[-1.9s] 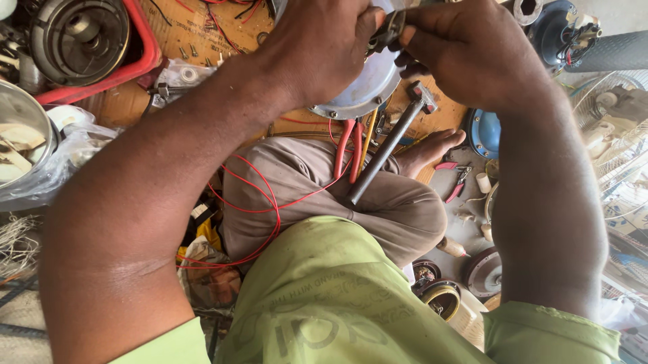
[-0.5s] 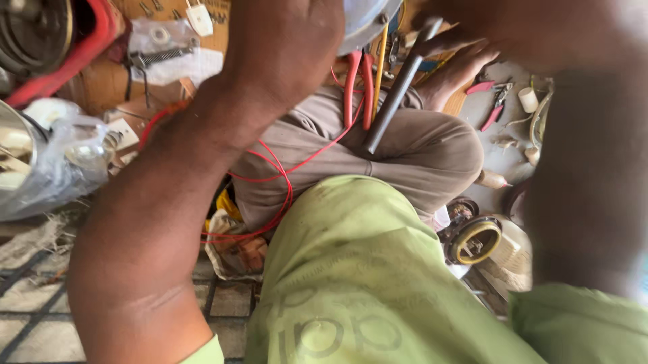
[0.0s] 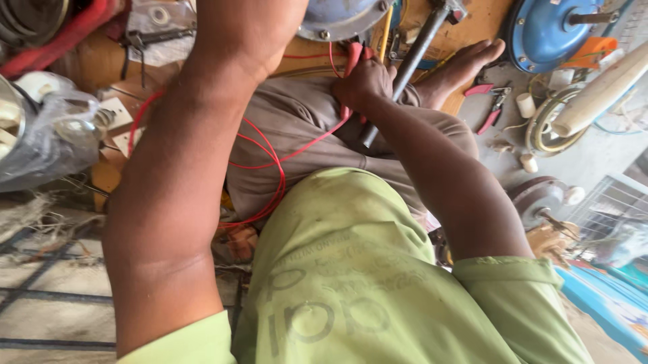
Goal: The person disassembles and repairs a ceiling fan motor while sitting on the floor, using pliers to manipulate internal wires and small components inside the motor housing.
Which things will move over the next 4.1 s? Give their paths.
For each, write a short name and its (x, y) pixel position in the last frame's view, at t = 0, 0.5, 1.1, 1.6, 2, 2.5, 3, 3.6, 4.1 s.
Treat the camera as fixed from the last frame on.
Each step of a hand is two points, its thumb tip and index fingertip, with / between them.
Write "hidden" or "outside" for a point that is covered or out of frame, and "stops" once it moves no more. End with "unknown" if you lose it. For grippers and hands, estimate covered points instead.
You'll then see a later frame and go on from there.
combination pliers with faded red handles: (358, 61) (419, 39) (476, 60) (417, 31) (413, 22) (382, 40) (389, 45) (405, 41) (418, 29)
right hand: (338, 89)/(349, 82) (417, 74)/(417, 39) (467, 129)/(468, 106) (434, 121)/(413, 96) (435, 110)/(411, 90) (435, 138)/(414, 120) (420, 147)/(407, 134) (417, 139)/(401, 125) (429, 121)/(411, 95)

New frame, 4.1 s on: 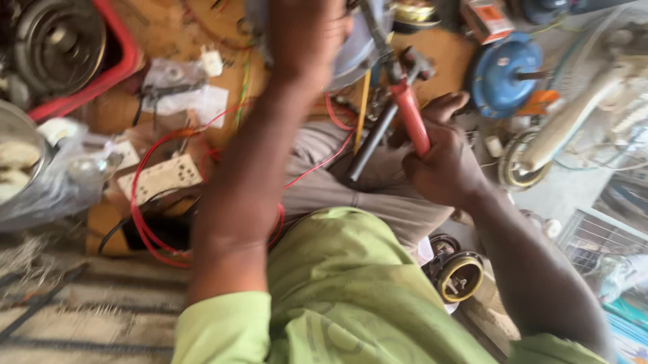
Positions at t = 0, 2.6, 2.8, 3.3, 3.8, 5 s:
combination pliers with faded red handles: (400, 86) (393, 79) (399, 72) (418, 70) (407, 224) (404, 222)
right hand: (414, 159)/(398, 138) (422, 162)/(408, 146) (434, 158)/(408, 139) (449, 153)/(423, 119) (433, 262)/(419, 249) (493, 238)/(493, 234)

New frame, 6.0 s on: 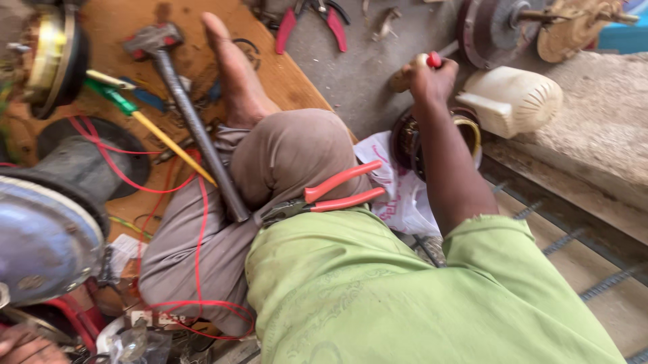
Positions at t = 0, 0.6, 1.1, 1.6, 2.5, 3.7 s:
long-nose pliers with bright red handles: hidden hidden hidden hidden (78, 347) outside
small oil bottle with red cap: (419, 71) (397, 85) (397, 85) (397, 85) (397, 85) hidden
left hand: (8, 324)/outside outside (62, 329)/(37, 316) outside (98, 352)/(68, 355) outside
right hand: (402, 62)/(434, 54) (395, 101)/(435, 84) (169, 155)/(172, 135) (188, 78)/(190, 68) (119, 325)/(110, 297) outside

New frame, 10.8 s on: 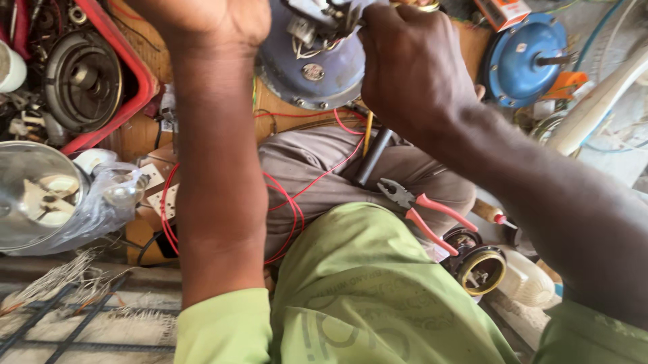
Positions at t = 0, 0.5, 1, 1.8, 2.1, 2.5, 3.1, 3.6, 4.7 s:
long-nose pliers with bright red handles: hidden hidden outside outside (164, 43) (251, 135) (313, 197) (310, 203) (310, 203)
metal split pin: hidden hidden hidden outside (280, 74) (320, 163) (404, 117) (446, 94) hidden
small metal shackle plate: (353, 18) (356, 16) hidden hidden (348, 31) (348, 31) (348, 31) (348, 31) (357, 28)
right hand: (366, 32)/(372, 35) (372, 35)/(369, 13) (374, 24)/(374, 15) (320, 33)/outside (352, 73)/(352, 61) (336, 166)/(322, 158) (446, 52)/(450, 50) (474, 30)/(481, 18) (356, 36)/(364, 18)

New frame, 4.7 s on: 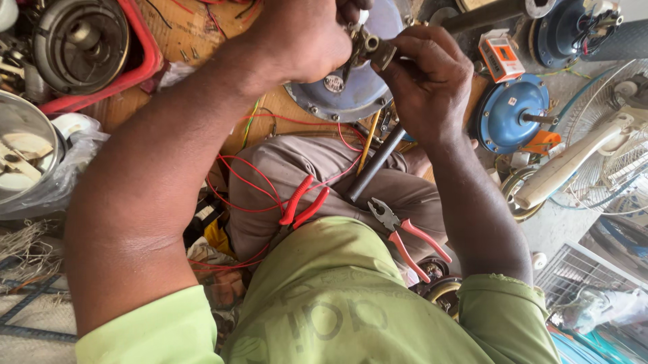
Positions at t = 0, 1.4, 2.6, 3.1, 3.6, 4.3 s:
small metal shackle plate: (383, 55) (381, 50) (382, 50) (383, 40) (384, 30) hidden
left hand: (347, 34)/(356, 14) (338, 38)/(341, 26) (380, 16)/(366, 36) outside outside (378, 34)/(373, 16)
right hand: (377, 60)/(389, 46) (376, 55)/(380, 37) (360, 58)/(366, 16) (351, 56)/(363, 17) (349, 44)/(368, 10) (358, 43)/(362, 12)

